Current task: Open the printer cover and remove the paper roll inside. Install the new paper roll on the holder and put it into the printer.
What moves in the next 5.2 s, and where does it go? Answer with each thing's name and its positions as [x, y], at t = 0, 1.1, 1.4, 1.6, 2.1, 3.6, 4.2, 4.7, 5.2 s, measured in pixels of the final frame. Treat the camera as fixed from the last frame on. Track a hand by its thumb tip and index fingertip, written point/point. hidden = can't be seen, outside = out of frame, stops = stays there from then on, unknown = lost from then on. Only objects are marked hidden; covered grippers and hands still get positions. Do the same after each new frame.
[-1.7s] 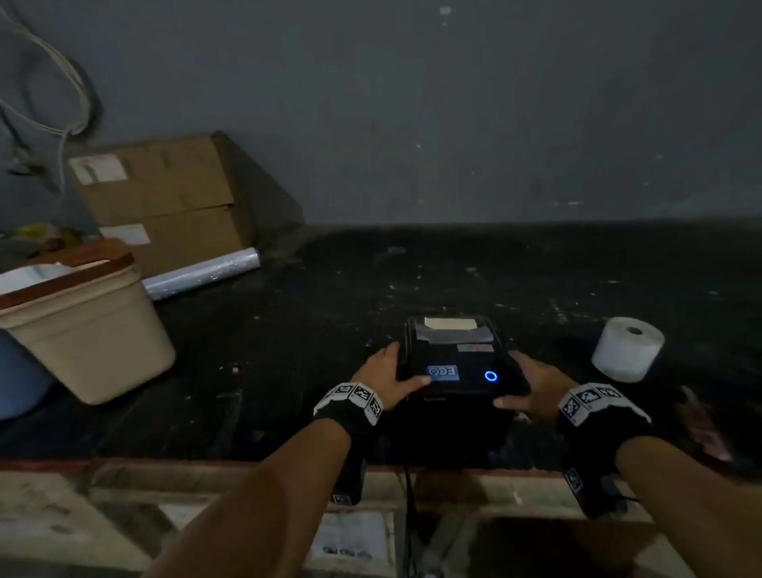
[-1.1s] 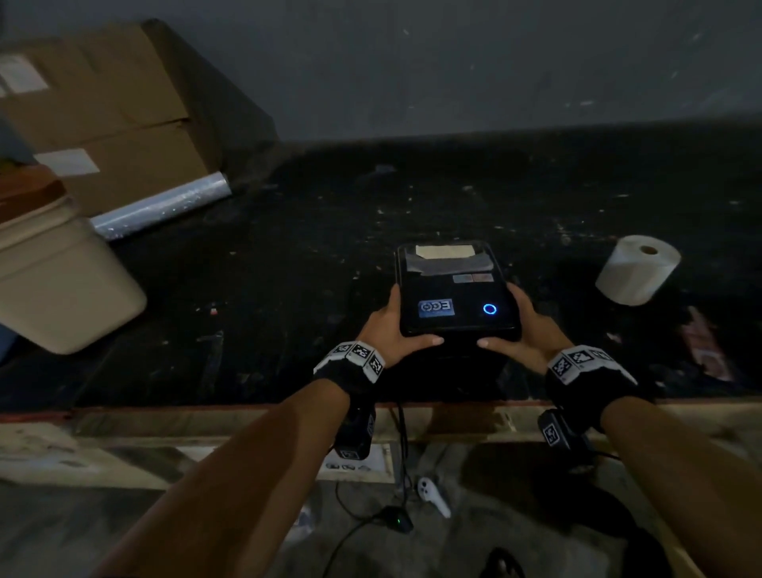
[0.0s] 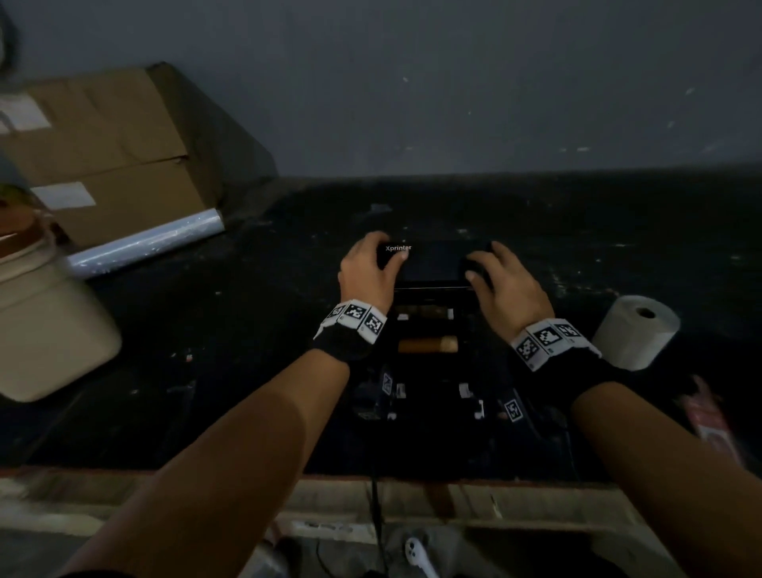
empty brown cardboard core: [427, 346] [427, 346] [427, 346] [431, 339] [496, 314] [636, 330] [644, 333] [634, 381] [635, 382]
black roll holder spindle: hidden hidden [461, 337] [460, 334] [536, 312] [653, 330] [654, 329] [669, 384] [663, 390]
black holder end disc: hidden hidden hidden hidden [458, 297] [531, 371] hidden hidden hidden
left hand: [404, 251]/[387, 241] [390, 321]/[374, 315] [404, 342]/[392, 327] [402, 333]/[393, 322] [458, 314]/[465, 306] [542, 387]/[526, 364] [589, 349]/[581, 332] [582, 394]/[572, 378] [578, 394]/[565, 377]
right hand: [472, 273]/[470, 256] [469, 331]/[472, 311] [455, 354]/[457, 326] [455, 347]/[454, 321] [541, 314]/[533, 303] [669, 319]/[658, 326] [668, 320]/[661, 323] [730, 375]/[718, 384] [702, 381]/[699, 381]

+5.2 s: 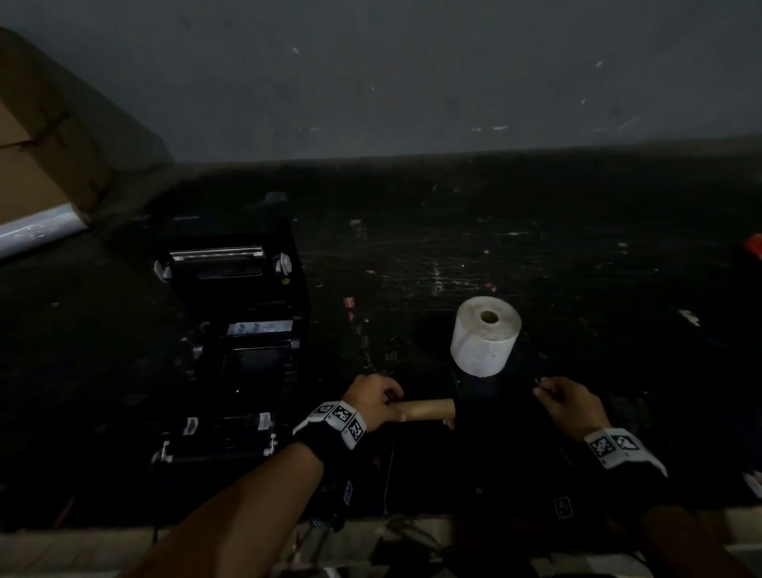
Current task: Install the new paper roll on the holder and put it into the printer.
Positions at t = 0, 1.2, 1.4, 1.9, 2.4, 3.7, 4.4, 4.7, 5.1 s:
white paper roll: [485, 336] [489, 305] [486, 291] [451, 299] [442, 299] [435, 314] [437, 319] [446, 309] [476, 277]
black roll holder spindle: [506, 399] hidden hidden hidden hidden hidden [497, 391] [517, 361] [564, 280]
left hand: [405, 412]/[403, 391] [470, 306]/[454, 282] [482, 282]/[463, 248] [437, 283]/[428, 266] [430, 284]/[421, 265] [425, 304]/[411, 279] [429, 308]/[416, 281] [438, 298]/[424, 270] [458, 269]/[449, 242]
right hand: [534, 391]/[537, 389] [504, 277]/[505, 281] [510, 265]/[495, 278] [459, 269]/[454, 260] [457, 273]/[452, 275] [522, 346]/[530, 344] [523, 390]/[524, 393] [554, 352]/[559, 350] [619, 269]/[620, 265]

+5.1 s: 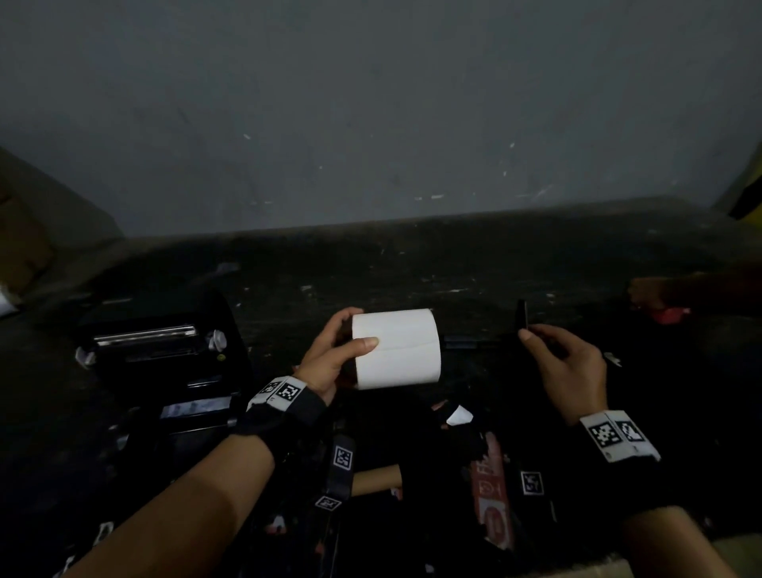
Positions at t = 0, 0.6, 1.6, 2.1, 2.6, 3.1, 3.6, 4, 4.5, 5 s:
white paper roll: [396, 348] [419, 336] [409, 387] [439, 413] [436, 417] [386, 371] [269, 356] [141, 374] [72, 441] [107, 454]
black roll holder spindle: [482, 343] [467, 334] [364, 389] [394, 410] [389, 416] [339, 366] [273, 357] [192, 347] [116, 406] [149, 421]
black holder end disc: hidden hidden hidden [337, 444] [335, 440] [322, 357] [210, 346] [87, 372] [25, 438] [65, 447]
left hand: [376, 343]/[370, 316] [398, 328]/[391, 298] [340, 378]/[342, 362] [337, 463]/[333, 424] [333, 451]/[334, 435] [319, 349]/[324, 343] [196, 324]/[213, 315] [73, 336]/[97, 328] [28, 416]/[60, 373] [78, 460]/[96, 399]
right hand: [523, 332]/[525, 328] [465, 326]/[457, 319] [426, 356]/[422, 345] [457, 381]/[446, 375] [453, 386]/[443, 379] [411, 343]/[401, 337] [284, 325]/[303, 298] [135, 346]/[186, 306] [82, 407]/[79, 376] [104, 425]/[129, 388]

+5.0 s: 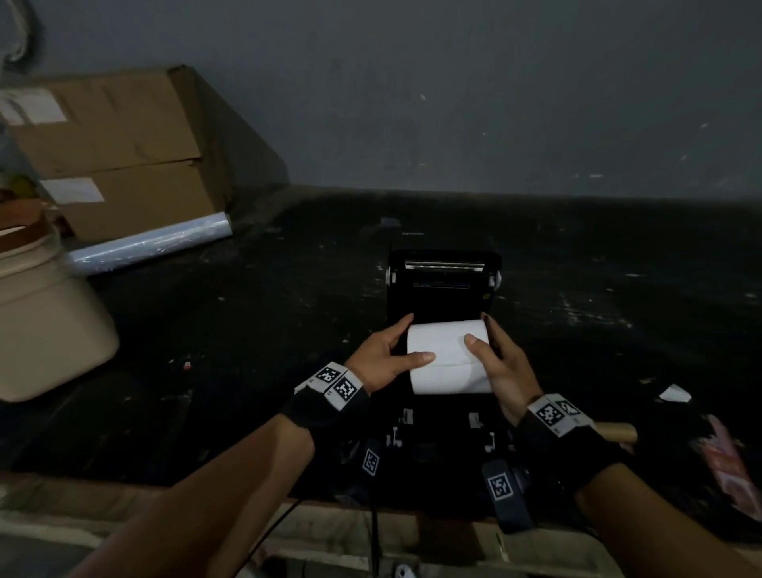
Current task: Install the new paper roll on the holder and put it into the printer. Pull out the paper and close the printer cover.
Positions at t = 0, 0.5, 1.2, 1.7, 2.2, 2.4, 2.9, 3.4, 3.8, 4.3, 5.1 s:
white paper roll: [449, 356] [437, 345] [435, 354] [437, 360] [437, 369] stops
black roll holder spindle: [487, 337] [476, 341] [475, 352] [476, 359] hidden hidden hidden hidden hidden hidden hidden
left hand: [435, 356]/[412, 314] [421, 346]/[420, 320] [422, 362]/[402, 318] [422, 375]/[406, 323] [421, 390]/[406, 331] [419, 385]/[401, 328] [418, 377]/[401, 373] [420, 383]/[412, 384] [419, 397]/[411, 401] [417, 403]/[408, 405] [415, 405]/[406, 404]
right hand: [464, 333]/[467, 308] [475, 338]/[466, 324] [472, 351]/[471, 344] [478, 368]/[478, 356] [482, 358]/[482, 359] [458, 382]/[480, 397] [461, 384]/[475, 400] [462, 382]/[476, 394] [466, 401]/[471, 405] [467, 407]/[475, 412] [465, 404]/[471, 413]

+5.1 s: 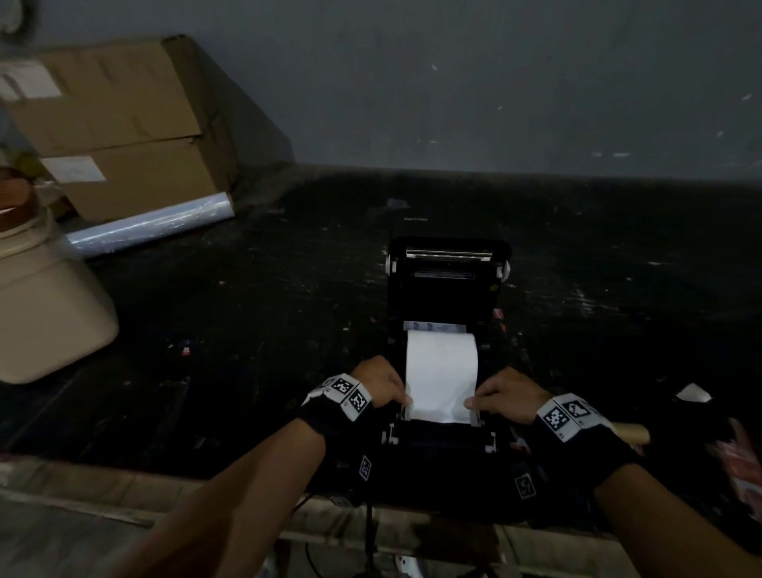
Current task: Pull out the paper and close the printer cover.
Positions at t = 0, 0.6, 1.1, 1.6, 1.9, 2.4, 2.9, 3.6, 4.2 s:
left hand: [412, 400]/[404, 398] [409, 399]/[396, 390] [408, 398]/[393, 386] [411, 406]/[390, 391] [408, 412]/[402, 405] [413, 418]/[415, 411] [405, 433]/[407, 426] [401, 472]/[400, 462] [411, 465]/[410, 455]
right hand: [464, 401]/[470, 410] [461, 403]/[469, 413] [463, 400]/[463, 406] [428, 419]/[428, 415] [433, 417]/[437, 419] [435, 425]/[437, 426] [447, 436]/[449, 442] [448, 479]/[448, 477] [449, 475]/[452, 471]

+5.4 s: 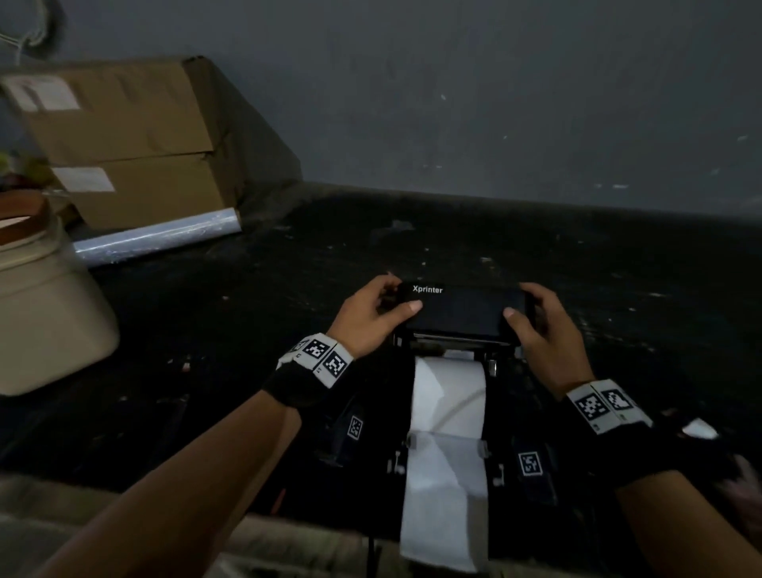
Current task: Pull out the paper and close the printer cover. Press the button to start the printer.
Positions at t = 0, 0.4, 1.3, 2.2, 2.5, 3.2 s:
black label printer cover: [462, 310] [450, 387] [454, 407] [456, 415] stops
left hand: [417, 303]/[407, 284] [410, 445]/[404, 376] [429, 450]/[405, 388] [427, 456]/[404, 395] stops
right hand: [507, 310]/[516, 285] [500, 459]/[527, 402] [480, 456]/[517, 415] [486, 465]/[511, 424] [486, 465]/[511, 423] [489, 465]/[517, 425]

